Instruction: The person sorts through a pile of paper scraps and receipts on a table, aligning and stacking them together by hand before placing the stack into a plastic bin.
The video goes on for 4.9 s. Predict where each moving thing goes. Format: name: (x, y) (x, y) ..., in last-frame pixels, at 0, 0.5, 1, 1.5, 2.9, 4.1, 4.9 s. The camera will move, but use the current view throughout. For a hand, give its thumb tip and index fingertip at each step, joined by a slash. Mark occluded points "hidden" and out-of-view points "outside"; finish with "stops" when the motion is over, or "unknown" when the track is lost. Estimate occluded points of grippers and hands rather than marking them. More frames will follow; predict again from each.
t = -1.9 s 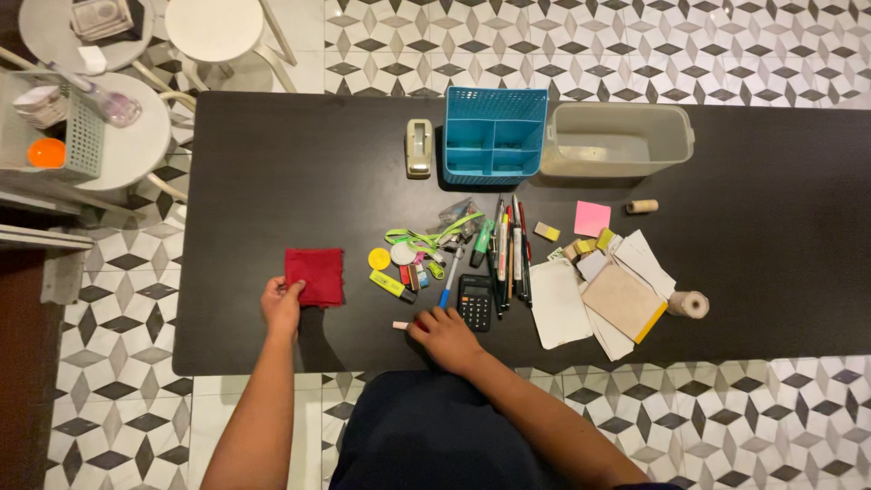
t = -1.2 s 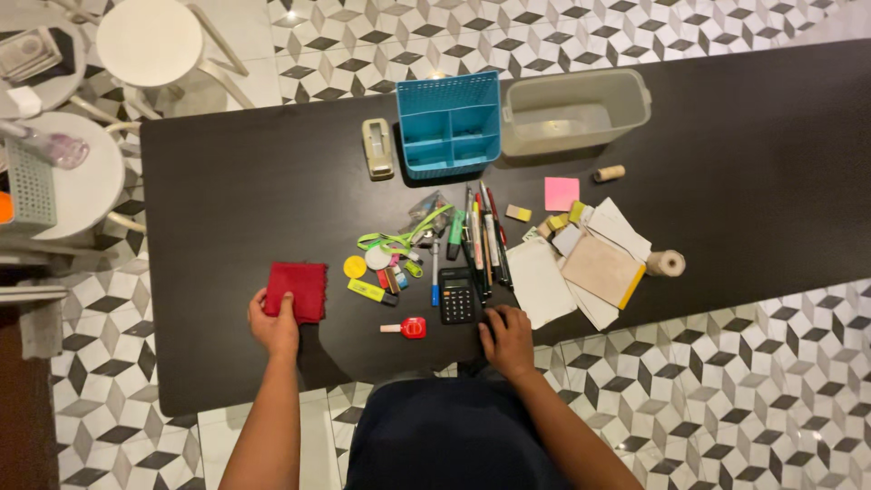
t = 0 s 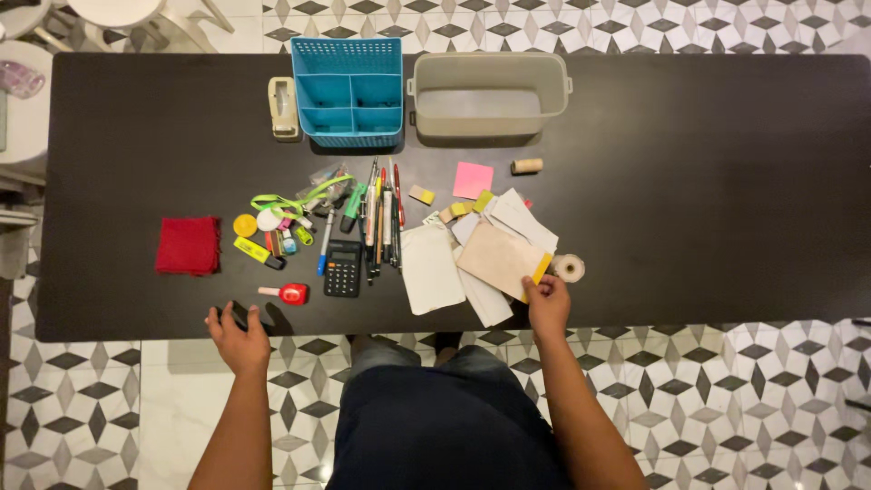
yellow Nota Kontan booklet: (504, 260) (503, 259) (440, 259) (434, 255) (569, 250) stops
worn white notepad: (430, 268) (430, 268) hidden hidden (437, 261) (448, 244) (490, 242)
left hand: (256, 308)/(232, 304) (364, 313)/(346, 287) (427, 268)/(430, 254) (415, 261)/(422, 249) (472, 293)/(447, 284) (445, 260)/(441, 270) (482, 269)/(475, 250)
right hand: (526, 277)/(535, 278) (527, 262)/(537, 259) (486, 261)/(491, 259) (466, 269)/(461, 265) (577, 257)/(574, 242) (577, 258)/(572, 245) (579, 251)/(571, 231)

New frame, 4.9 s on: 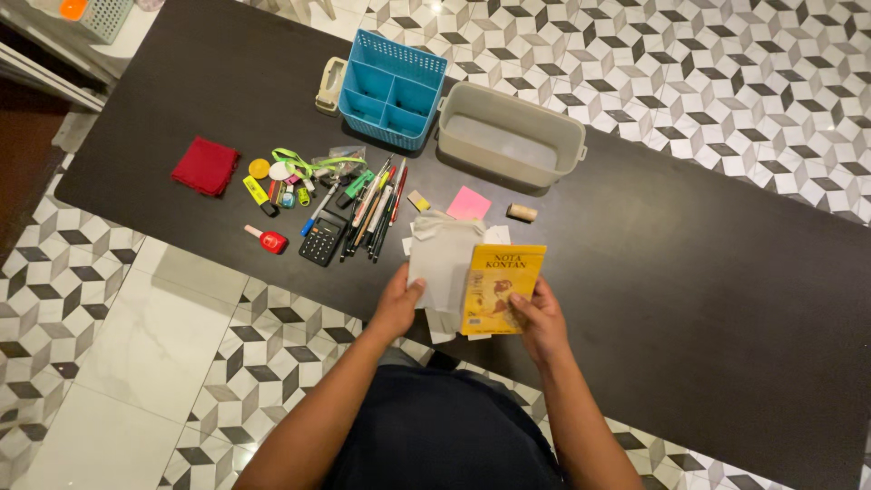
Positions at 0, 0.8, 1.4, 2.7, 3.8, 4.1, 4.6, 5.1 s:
yellow Nota Kontan booklet: (501, 289) (479, 274) (465, 288) (352, 262) (320, 248) (319, 243) (331, 243) (348, 249)
worn white notepad: (442, 261) (434, 280) (467, 234) hidden hidden hidden hidden hidden
bunch of long white receipts: (477, 258) (477, 258) (477, 258) (477, 258) (494, 244) (497, 235) (524, 246) (537, 248)
left hand: (422, 281)/(426, 263) (441, 258)/(441, 246) (428, 244)/(454, 248) (334, 261)/(333, 250) (301, 242)/(304, 229) (303, 236)/(309, 224) (315, 234)/(320, 223) (332, 245)/(335, 231)
right hand: (513, 295)/(515, 275) (491, 283)/(495, 256) (477, 299)/(486, 269) (477, 313)/(479, 296) (464, 286)/(478, 251) (497, 269)/(500, 245) (546, 272)/(557, 261) (563, 282)/(576, 274)

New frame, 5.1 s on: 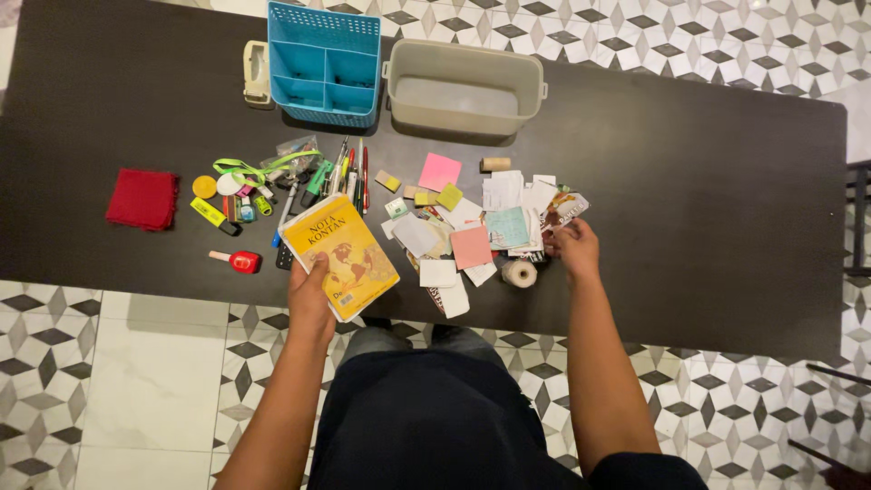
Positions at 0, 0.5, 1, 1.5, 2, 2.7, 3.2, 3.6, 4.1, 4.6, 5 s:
yellow Nota Kontan booklet: (340, 256) (361, 253) (370, 250) (364, 252) (353, 279) (359, 275) (377, 299) (419, 309) (371, 287) (353, 288) (363, 283)
spool of white twine: (519, 274) (524, 275) (580, 270) (588, 266) (617, 276) stops
bunch of small pastel paper scraps: (470, 248) (470, 248) (470, 248) (470, 248) (463, 233) (518, 202) (550, 209) (517, 228) (523, 216) (562, 200) (502, 238)
left hand: (323, 257)/(320, 240) (343, 253)/(338, 237) (353, 250)/(346, 233) (349, 255)/(339, 239) (337, 286)/(328, 271) (345, 280)/(336, 267) (361, 298)/(358, 289) (404, 306)/(401, 295) (356, 289)/(350, 277) (338, 293)/(331, 282) (349, 287)/(341, 276)
right hand: (557, 229)/(567, 218) (510, 285)/(524, 260) (567, 275)/(578, 252) (559, 275)/(573, 253) (442, 248)/(452, 213) (517, 209)/(524, 200) (551, 220)/(556, 213) (526, 236)/(527, 225) (536, 225)/(535, 215) (567, 214)/(570, 203) (521, 255)/(504, 234)

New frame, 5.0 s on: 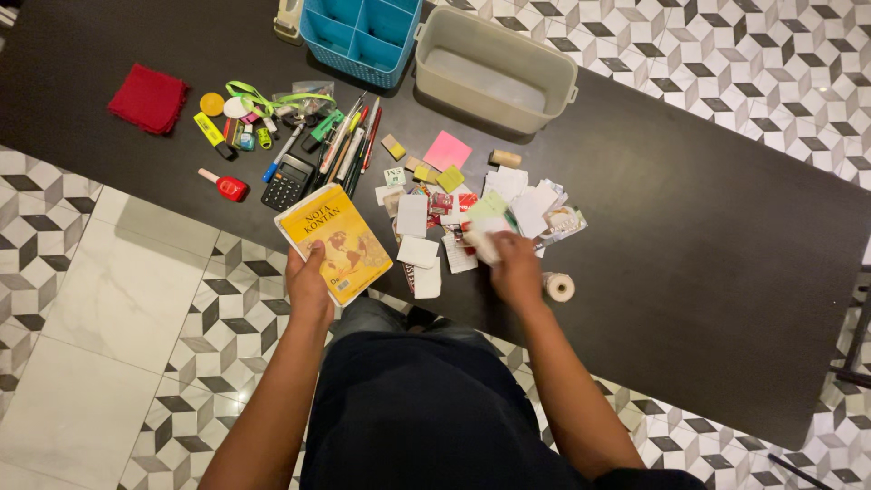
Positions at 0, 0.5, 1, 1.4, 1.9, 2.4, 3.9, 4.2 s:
yellow Nota Kontan booklet: (335, 244) (318, 262) (325, 264) (343, 253) (357, 244) (405, 229) (545, 85) (538, 89)
bunch of small pastel paper scraps: (486, 238) (454, 256) stops
left hand: (319, 243)/(315, 231) (302, 263)/(298, 250) (306, 268)/(305, 252) (324, 251)/(324, 238) (340, 244)/(342, 230) (386, 221)/(389, 207) (493, 98)/(497, 83) (527, 98)/(529, 95)
right hand: (500, 261)/(489, 234) (443, 224)/(461, 194) (473, 207)/(488, 194) (508, 218)/(521, 205) (498, 233)/(523, 204) (500, 222)/(501, 207) (562, 92)/(563, 95) (542, 96)/(549, 100)

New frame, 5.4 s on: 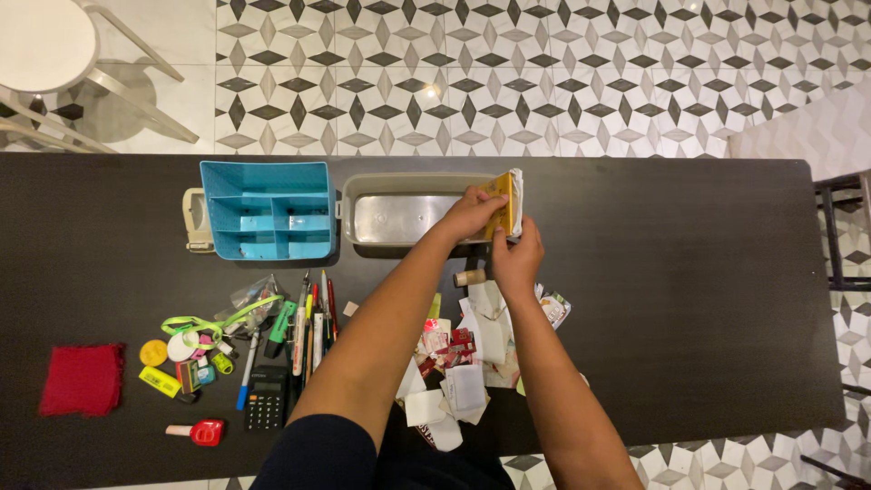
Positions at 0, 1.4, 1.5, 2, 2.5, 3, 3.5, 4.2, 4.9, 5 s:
white paper slip: hidden hidden hidden hidden hidden (539, 348) (544, 347) (524, 423) (446, 457) (445, 458)
left hand: (505, 198)/(485, 200) (480, 191)/(478, 191) (479, 189)/(476, 189) (420, 331)/(429, 328) (433, 431)/(436, 422) (439, 461)/(442, 450) (438, 489)/(441, 478) (497, 464)/(480, 422) (434, 466)/(424, 467) (435, 464)/(427, 464)
right hand: (500, 225)/(513, 215) (496, 231)/(518, 214) (494, 235)/(520, 216) (502, 340)/(510, 322) (510, 353)/(519, 334) (539, 368)/(552, 336) (535, 368)/(540, 357) (548, 413)/(543, 406) (536, 401)/(551, 371) (535, 402)/(549, 371)

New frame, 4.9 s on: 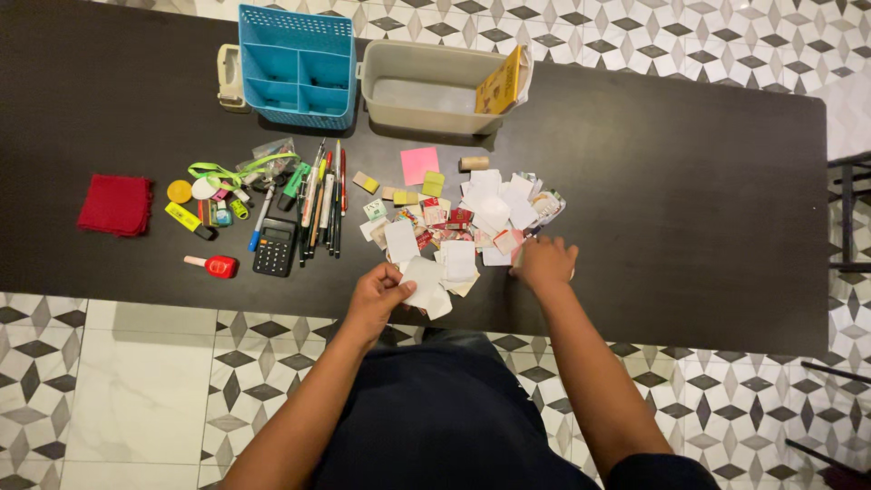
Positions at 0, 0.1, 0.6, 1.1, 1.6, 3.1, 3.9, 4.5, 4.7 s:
bunch of small pastel paper scraps: (459, 263) (459, 263) (459, 263) (459, 263) (459, 263) (459, 264) (412, 271) (424, 264) (417, 264)
white paper slip: (422, 280) (421, 278) (415, 273) (436, 281) (444, 284) hidden hidden hidden hidden
light green paper slip: (515, 261) (515, 260) (517, 253) (452, 293) (464, 284) (387, 268) (390, 257) (408, 253) (403, 247)
left hand: (410, 285)/(401, 287) (411, 281)/(404, 282) (408, 277)/(406, 276) (436, 294)/(433, 284) (455, 298)/(452, 279) (373, 269)/(380, 269) (385, 266)/(393, 267) (409, 274)/(414, 266) (404, 273)/(407, 262)
right hand: (515, 273)/(531, 246) (513, 276)/(530, 249) (500, 257)/(507, 246) (439, 298)/(456, 271) (475, 271)/(473, 265) (464, 267)/(479, 248) (424, 271)/(429, 263) (433, 265)/(439, 257) (428, 265)/(433, 255)

